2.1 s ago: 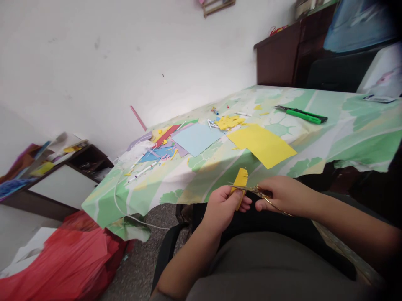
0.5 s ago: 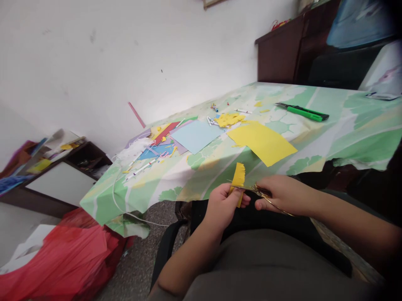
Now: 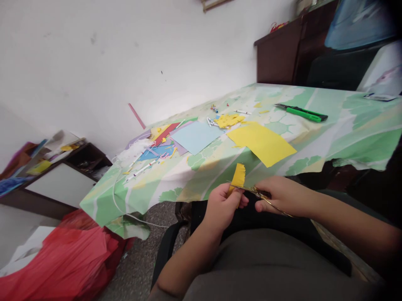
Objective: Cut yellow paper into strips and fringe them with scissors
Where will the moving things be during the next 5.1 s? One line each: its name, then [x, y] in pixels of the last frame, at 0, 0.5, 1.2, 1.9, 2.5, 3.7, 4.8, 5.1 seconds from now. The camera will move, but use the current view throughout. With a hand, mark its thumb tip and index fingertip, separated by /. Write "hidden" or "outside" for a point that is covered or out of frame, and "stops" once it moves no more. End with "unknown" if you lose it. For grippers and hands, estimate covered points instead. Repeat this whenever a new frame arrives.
left hand: [243, 187]/[244, 199] [243, 187]/[244, 194] [238, 186]/[241, 194] [241, 187]/[243, 200] [241, 186]/[243, 197] [244, 185]/[245, 193] stops

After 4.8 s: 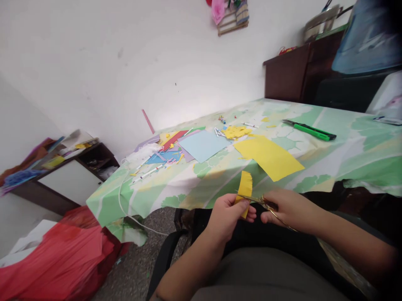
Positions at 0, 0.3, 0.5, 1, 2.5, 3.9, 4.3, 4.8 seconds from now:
gold-handled scissors: [263, 202] [264, 204] [263, 205] [263, 203] [264, 206] [267, 210] stops
left hand: [251, 199]/[251, 205] [247, 196]/[248, 203] [247, 197]/[249, 204] [247, 198]/[248, 203] [248, 199]/[248, 207] [249, 207]/[250, 214] stops
right hand: [257, 217]/[272, 213] [258, 216]/[271, 214] [257, 218]/[271, 215] [256, 216]/[274, 213] [258, 221]/[270, 217] [260, 225]/[279, 223] stops

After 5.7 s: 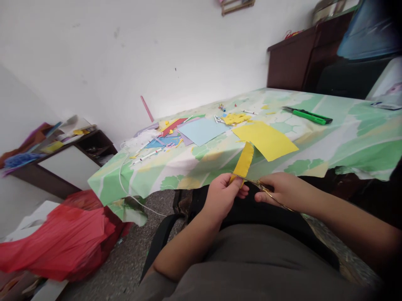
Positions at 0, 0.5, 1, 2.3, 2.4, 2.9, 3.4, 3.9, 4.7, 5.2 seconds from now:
gold-handled scissors: [259, 186] [259, 186] [260, 184] [259, 185] [259, 185] [259, 186] [259, 186] [259, 187] [267, 154] [288, 97]
fringed yellow paper strip: [244, 161] [239, 160] [244, 159] [242, 158] [243, 157] [244, 156] [242, 158] [239, 163] [245, 168] [279, 116]
left hand: [244, 177]/[244, 184] [241, 176]/[242, 182] [245, 178]/[244, 179] [242, 177]/[244, 183] [244, 178]/[245, 183] [241, 178]/[243, 182] [243, 181]/[244, 182] [245, 181]/[244, 183] [243, 184]/[242, 187] [217, 161]/[213, 158]
right hand: [252, 196]/[268, 196] [252, 197]/[266, 196] [251, 194]/[266, 195] [250, 197]/[265, 196] [250, 195]/[266, 197] [251, 200]/[265, 197] [250, 200]/[270, 196] [251, 198]/[266, 197] [250, 161]/[254, 165] [280, 101]/[277, 105]

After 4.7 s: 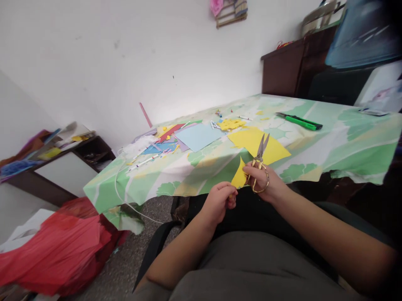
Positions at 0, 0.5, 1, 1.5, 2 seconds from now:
gold-handled scissors: [259, 161] [279, 104] [273, 109] [280, 135] hidden
fringed yellow paper strip: [240, 174] [272, 122] [266, 128] stops
left hand: [236, 190]/[235, 194] [212, 168]/[209, 164] [215, 197]/[216, 190] [197, 184]/[199, 181] [212, 144]/[219, 146]
right hand: [243, 167]/[247, 171] [271, 108]/[270, 112] [263, 111]/[270, 120] [271, 143]/[287, 146] unknown

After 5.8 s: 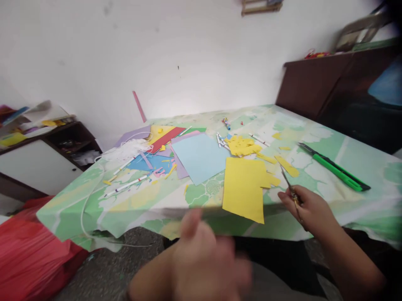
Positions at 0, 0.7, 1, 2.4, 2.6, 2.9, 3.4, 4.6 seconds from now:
gold-handled scissors: [293, 194] [292, 222] [291, 239] hidden [279, 246] [280, 251] [278, 253] [330, 239]
large yellow paper sheet: [246, 188] [257, 198] [253, 198] [254, 200] [252, 200] [255, 200] [256, 200] [245, 196]

